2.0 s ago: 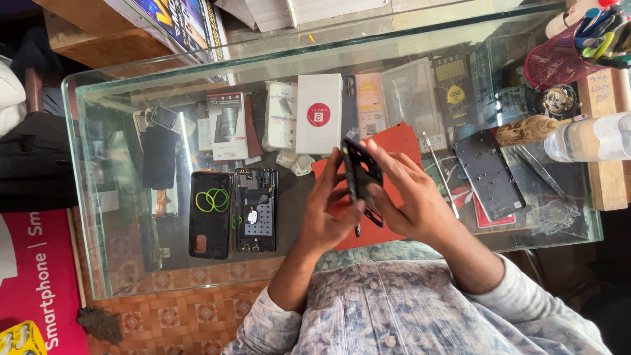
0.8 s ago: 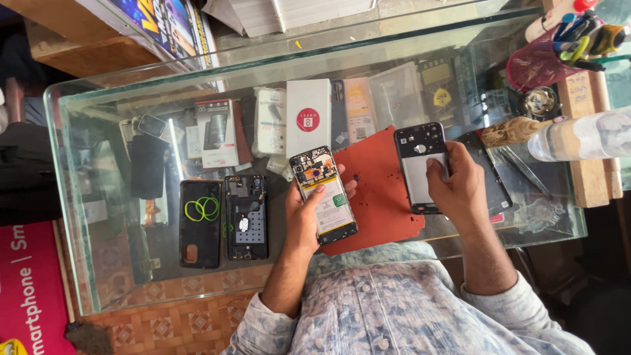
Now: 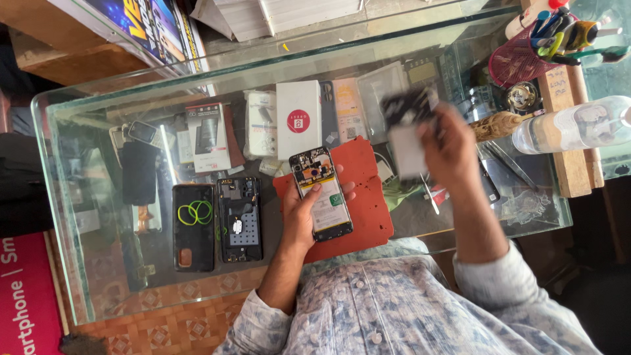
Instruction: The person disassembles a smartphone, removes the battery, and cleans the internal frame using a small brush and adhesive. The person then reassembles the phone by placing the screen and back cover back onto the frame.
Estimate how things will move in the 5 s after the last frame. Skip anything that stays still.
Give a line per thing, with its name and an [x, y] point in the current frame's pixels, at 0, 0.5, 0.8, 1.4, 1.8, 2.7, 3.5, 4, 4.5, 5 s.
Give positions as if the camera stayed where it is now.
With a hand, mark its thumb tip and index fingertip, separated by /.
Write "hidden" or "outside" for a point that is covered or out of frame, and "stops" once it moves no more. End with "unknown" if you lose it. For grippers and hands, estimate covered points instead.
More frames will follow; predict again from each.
black phone inner frame with beige panel: [414, 133] [416, 87] [414, 91] stops
left hand: [318, 185]/[320, 164] [319, 185]/[324, 163] [308, 183]/[318, 158] [299, 177]/[321, 164] [302, 182]/[322, 165] [306, 184]/[323, 162] [311, 187]/[328, 168] [327, 185]/[324, 162] stops
right hand: [423, 129]/[428, 111] [425, 86]/[437, 58] [417, 106]/[429, 81] [334, 178]/[335, 171] [336, 179]/[335, 171] [339, 179]/[340, 171] [344, 180]/[344, 176] [348, 186]/[351, 176] [341, 194]/[348, 182] [339, 195]/[347, 188]

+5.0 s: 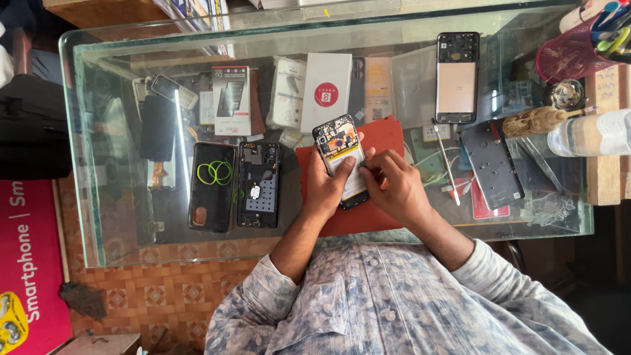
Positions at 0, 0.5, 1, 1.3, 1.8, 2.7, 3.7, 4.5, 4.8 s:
smartphone body with exposed circuit board: [343, 162] [344, 164] [338, 163] [332, 160] [352, 181] [365, 166] [358, 168] [354, 166] [345, 157]
white phone battery with yellow edges: [348, 173] [350, 176] [349, 177] [345, 172] [361, 175] [368, 164] [363, 161] [363, 163] [374, 172]
left hand: [353, 158]/[344, 134] [354, 158]/[340, 137] [352, 153]/[341, 141] [341, 150]/[334, 140] [358, 184]/[349, 158] [357, 174]/[358, 162] [345, 158]/[344, 177] [335, 153]/[331, 176] [318, 154]/[331, 155]
right hand: [362, 173]/[371, 168] [372, 167]/[380, 163] [372, 175]/[378, 172] [368, 179]/[371, 166] [378, 144]/[372, 144] [378, 147]/[370, 182] [363, 161]/[369, 182] [367, 166]/[375, 188] [395, 183]/[384, 182]

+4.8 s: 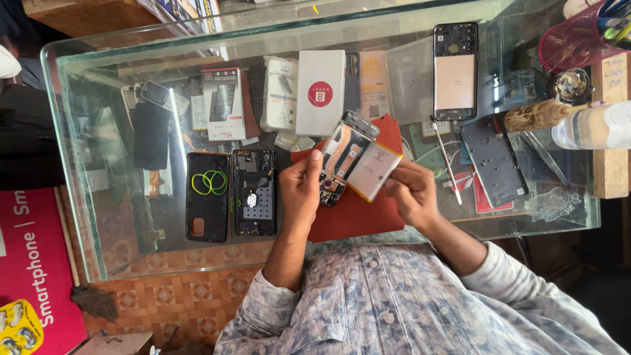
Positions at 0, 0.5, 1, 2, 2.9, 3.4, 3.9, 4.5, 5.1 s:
smartphone body with exposed circuit board: [342, 158] [351, 169] [366, 180] [342, 157] [361, 168] [378, 163] stops
white phone battery with yellow edges: [373, 171] [377, 185] [432, 216] [358, 177] [285, 181] [261, 184] stops
left hand: [315, 156]/[328, 156] [325, 160]/[332, 158] [344, 168]/[356, 175] [351, 180]/[359, 173] [277, 181]/[271, 173] [255, 183]/[242, 176] [258, 178]/[239, 175] [257, 172]/[244, 173] [261, 171]/[251, 169]
right hand: [395, 182]/[384, 181] [389, 180]/[382, 169] [429, 199]/[418, 197] [362, 204]/[357, 194] [364, 193]/[378, 152] [379, 190]/[403, 148] [555, 141]/[560, 130] [525, 116]/[533, 105] [522, 113]/[529, 119]

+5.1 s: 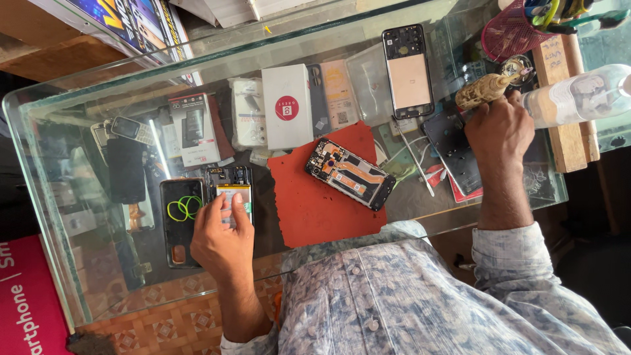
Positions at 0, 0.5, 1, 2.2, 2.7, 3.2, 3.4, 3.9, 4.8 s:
left hand: [236, 196]/[226, 195] [311, 188]/[289, 173] [333, 178]/[325, 156] [335, 179]/[329, 160] stops
right hand: [483, 105]/[491, 111] [518, 119]/[519, 113] [373, 177]/[368, 170] [358, 181]/[359, 175] [376, 191]/[370, 185] [376, 191]/[372, 182] [378, 191]/[375, 184] [382, 194]/[379, 188] [354, 180]/[356, 175]

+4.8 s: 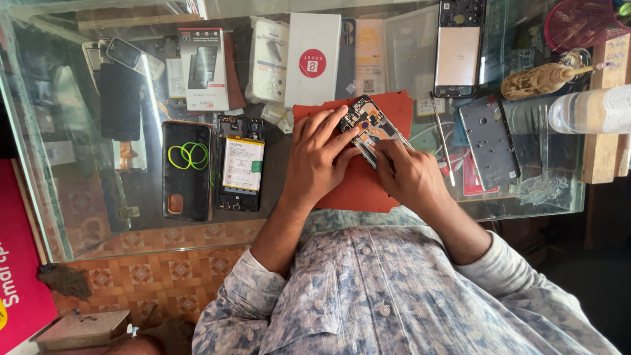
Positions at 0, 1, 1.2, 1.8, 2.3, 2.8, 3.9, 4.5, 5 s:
right hand: [378, 154]/[381, 150] [381, 165]/[383, 157] [385, 167]/[386, 161] [387, 175]/[389, 167] [387, 178]/[390, 174] [396, 187]/[395, 178] [385, 142]/[384, 136] [391, 144]/[380, 134] [389, 145]/[380, 138]

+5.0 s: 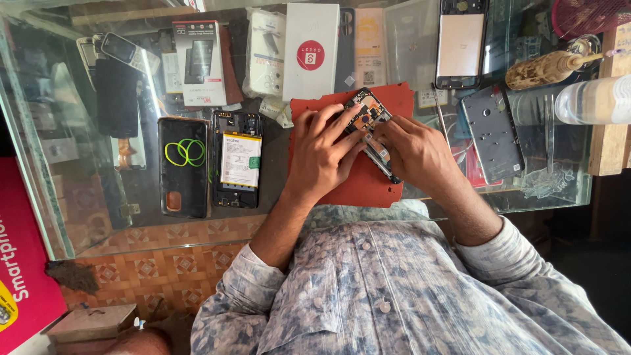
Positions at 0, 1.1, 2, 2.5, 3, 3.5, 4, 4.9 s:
clear adhesive film strip: hidden hidden hidden hidden [431, 152] [402, 158] [340, 148] [338, 118]
left hand: [363, 144]/[361, 131] [348, 140]/[356, 120] [365, 141]/[357, 126] [367, 143]/[357, 127] [365, 142]/[354, 126] [401, 171]/[407, 156] [335, 131]/[332, 124] [334, 132]/[338, 126]
right hand: [390, 141]/[380, 133] [382, 148]/[368, 135] [416, 180]/[408, 172] [420, 185]/[410, 177] [462, 202]/[454, 189] [406, 163]/[403, 156] [411, 125]/[420, 122] [544, 108]/[538, 118]

